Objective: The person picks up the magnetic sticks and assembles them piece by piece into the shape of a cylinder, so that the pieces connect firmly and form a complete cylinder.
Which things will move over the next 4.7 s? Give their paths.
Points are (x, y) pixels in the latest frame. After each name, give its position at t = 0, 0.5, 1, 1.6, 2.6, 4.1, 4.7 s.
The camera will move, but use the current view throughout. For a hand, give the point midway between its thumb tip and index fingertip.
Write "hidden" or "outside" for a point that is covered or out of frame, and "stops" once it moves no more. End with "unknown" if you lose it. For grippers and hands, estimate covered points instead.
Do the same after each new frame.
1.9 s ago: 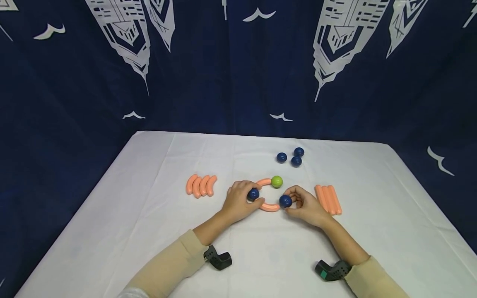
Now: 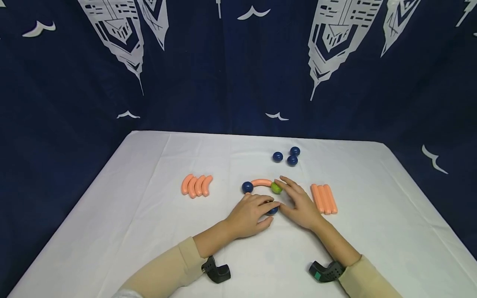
green magnetic ball: (276, 188) (282, 193) (282, 194) (276, 201) (268, 220) (261, 211) (259, 211)
blue magnetic ball: (247, 187) (253, 183) (262, 172) (264, 176) (280, 194) (285, 195) (285, 195)
blue magnetic ball: (272, 209) (261, 213) (253, 196) (247, 193) (251, 196) (257, 181) (257, 181)
curved peach magnetic stick: (262, 182) (268, 183) (274, 179) (274, 184) (281, 214) (276, 212) (275, 212)
curved peach magnetic stick: (255, 200) (248, 191) (253, 178) (253, 179) (265, 190) (273, 184) (273, 184)
left hand: (281, 211) (276, 214) (264, 196) (256, 190) (262, 194) stops

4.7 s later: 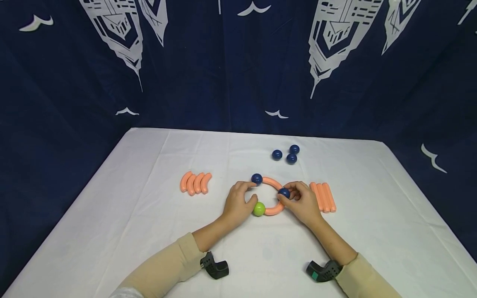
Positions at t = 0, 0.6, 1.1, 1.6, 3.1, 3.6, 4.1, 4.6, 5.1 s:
curved peach magnetic stick: (205, 183) (206, 180) (207, 178) (212, 181) (245, 190) (247, 189) (248, 191) stops
left hand: (261, 190) (235, 176) (212, 179) (214, 185) (252, 188) (254, 186) (255, 186) stops

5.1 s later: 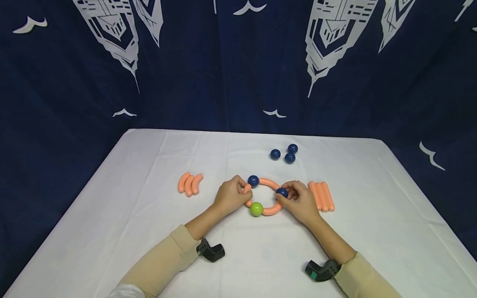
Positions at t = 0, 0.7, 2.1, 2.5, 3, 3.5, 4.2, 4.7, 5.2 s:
blue magnetic ball: (282, 193) (281, 192) (276, 186) stops
blue magnetic ball: (253, 180) (252, 181) (245, 183) stops
curved peach magnetic stick: (269, 183) (268, 182) (261, 180) stops
right hand: (284, 193) (284, 191) (286, 189) (287, 187) (299, 180) (323, 181) (333, 187) stops

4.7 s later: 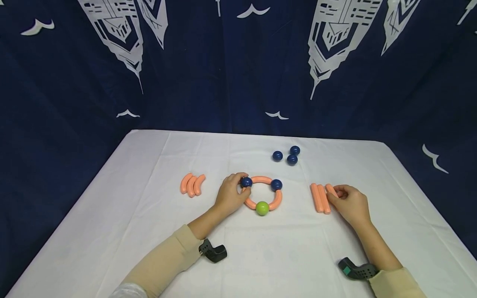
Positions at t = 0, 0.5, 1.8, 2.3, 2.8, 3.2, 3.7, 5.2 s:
straight peach magnetic stick: (333, 194) (335, 193) (285, 194) (271, 189) (267, 192) (266, 192) (267, 192) (260, 195)
right hand: (337, 192) (338, 191) (285, 187) (275, 183) (274, 188) (272, 191) (267, 200) (266, 204)

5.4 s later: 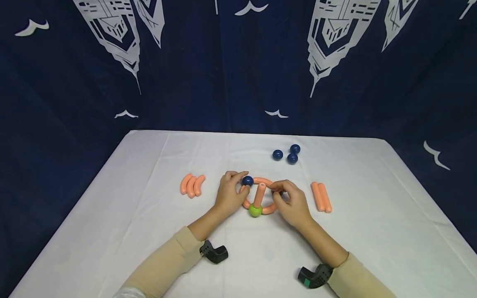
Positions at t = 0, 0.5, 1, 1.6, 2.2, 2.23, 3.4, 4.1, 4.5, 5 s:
green magnetic ball: (255, 210) (255, 210) (255, 209) (247, 201) (240, 192) (240, 192) (238, 187) stops
blue magnetic ball: (277, 190) (277, 190) (278, 191) (278, 192) (272, 195) (272, 196) (268, 199) stops
blue magnetic ball: (247, 181) (248, 180) (248, 182) (253, 174) (258, 173) (258, 173) (263, 173) stops
curved peach magnetic stick: (269, 209) (269, 209) (271, 209) (264, 206) (256, 203) (256, 203) (251, 201) stops
curved peach magnetic stick: (245, 202) (243, 198) (244, 191) (245, 182) (250, 175) stops
straight peach magnetic stick: (259, 195) (259, 195) (259, 195) (252, 186) (245, 179) (244, 179) (242, 174) stops
left hand: (253, 180) (257, 193) (266, 210) (257, 199) (248, 189) (247, 189) (249, 183) stops
right hand: (278, 191) (281, 188) (279, 189) (279, 191) (276, 195) (276, 195) (275, 197) (275, 196) (276, 196) (299, 195)

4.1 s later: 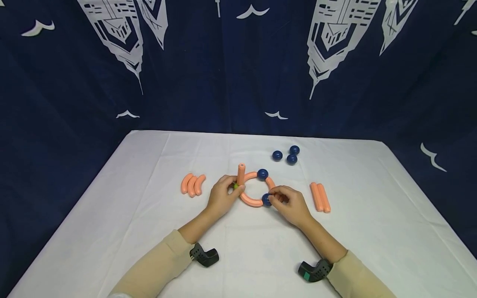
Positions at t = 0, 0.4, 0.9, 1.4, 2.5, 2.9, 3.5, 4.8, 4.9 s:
straight peach magnetic stick: (323, 198) (323, 198) (323, 198) (325, 199) (328, 194) (330, 193) (331, 184) (284, 184) (281, 184)
right hand: (275, 196) (276, 196) (298, 195) (327, 187) (332, 193) (334, 192) (333, 183) (287, 179) (284, 179)

